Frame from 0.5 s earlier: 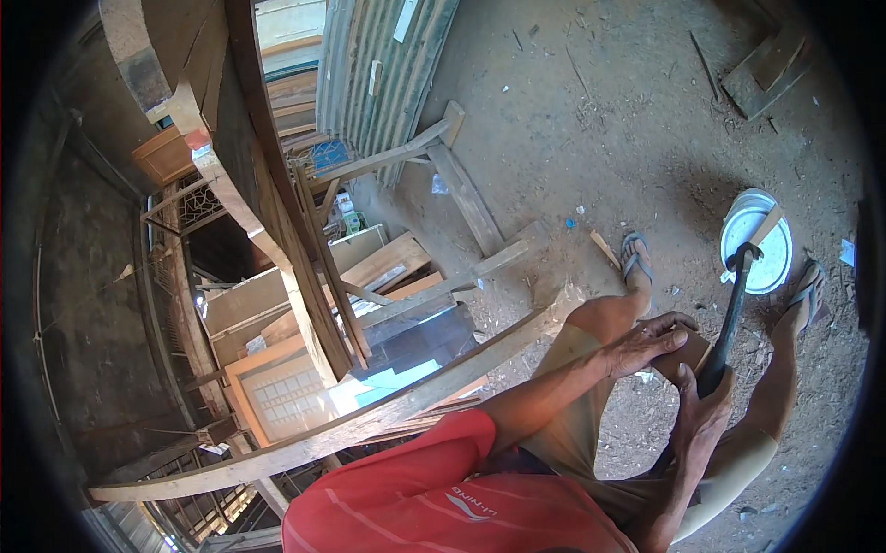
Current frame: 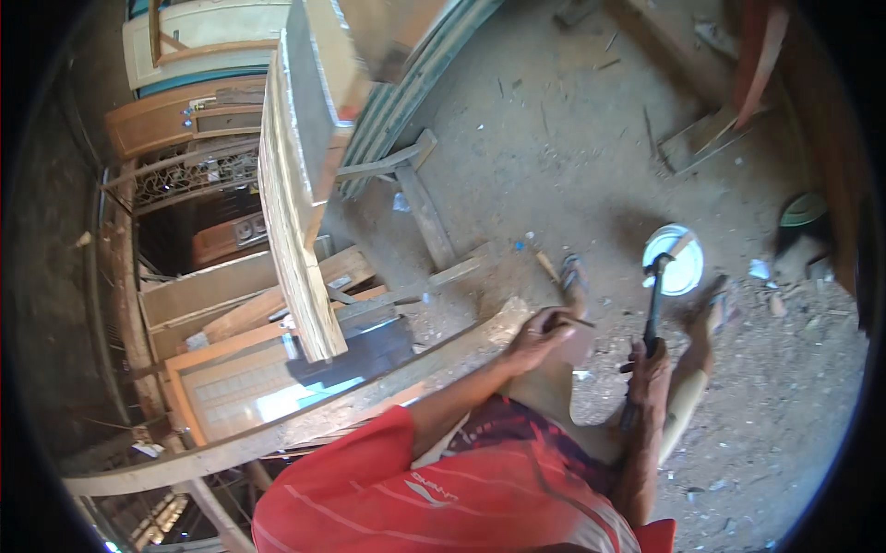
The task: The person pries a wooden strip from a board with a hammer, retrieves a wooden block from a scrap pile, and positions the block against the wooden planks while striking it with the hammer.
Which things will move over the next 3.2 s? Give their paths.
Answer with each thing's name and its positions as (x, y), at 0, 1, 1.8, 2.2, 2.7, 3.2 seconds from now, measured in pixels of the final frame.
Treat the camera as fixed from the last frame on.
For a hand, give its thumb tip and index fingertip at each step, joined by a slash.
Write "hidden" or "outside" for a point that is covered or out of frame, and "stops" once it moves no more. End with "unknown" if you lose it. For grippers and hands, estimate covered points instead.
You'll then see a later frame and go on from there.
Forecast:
claw hammer with black grip: (653, 318) outside (287, 11) (307, 1) (294, 4) (284, 4)
small brown wooden block: (574, 341) (290, 21) (313, 22) (320, 18) stops
left hand: (567, 331)/(569, 314) (300, 19)/(278, 13) (316, 22)/(311, 22) (323, 20)/(316, 21) stops
right hand: (634, 337)/(641, 347) (372, 26)/(412, 19) (289, 26)/(296, 9) (309, 12)/outside (295, 18)/(303, 2) (285, 33)/(295, 9)

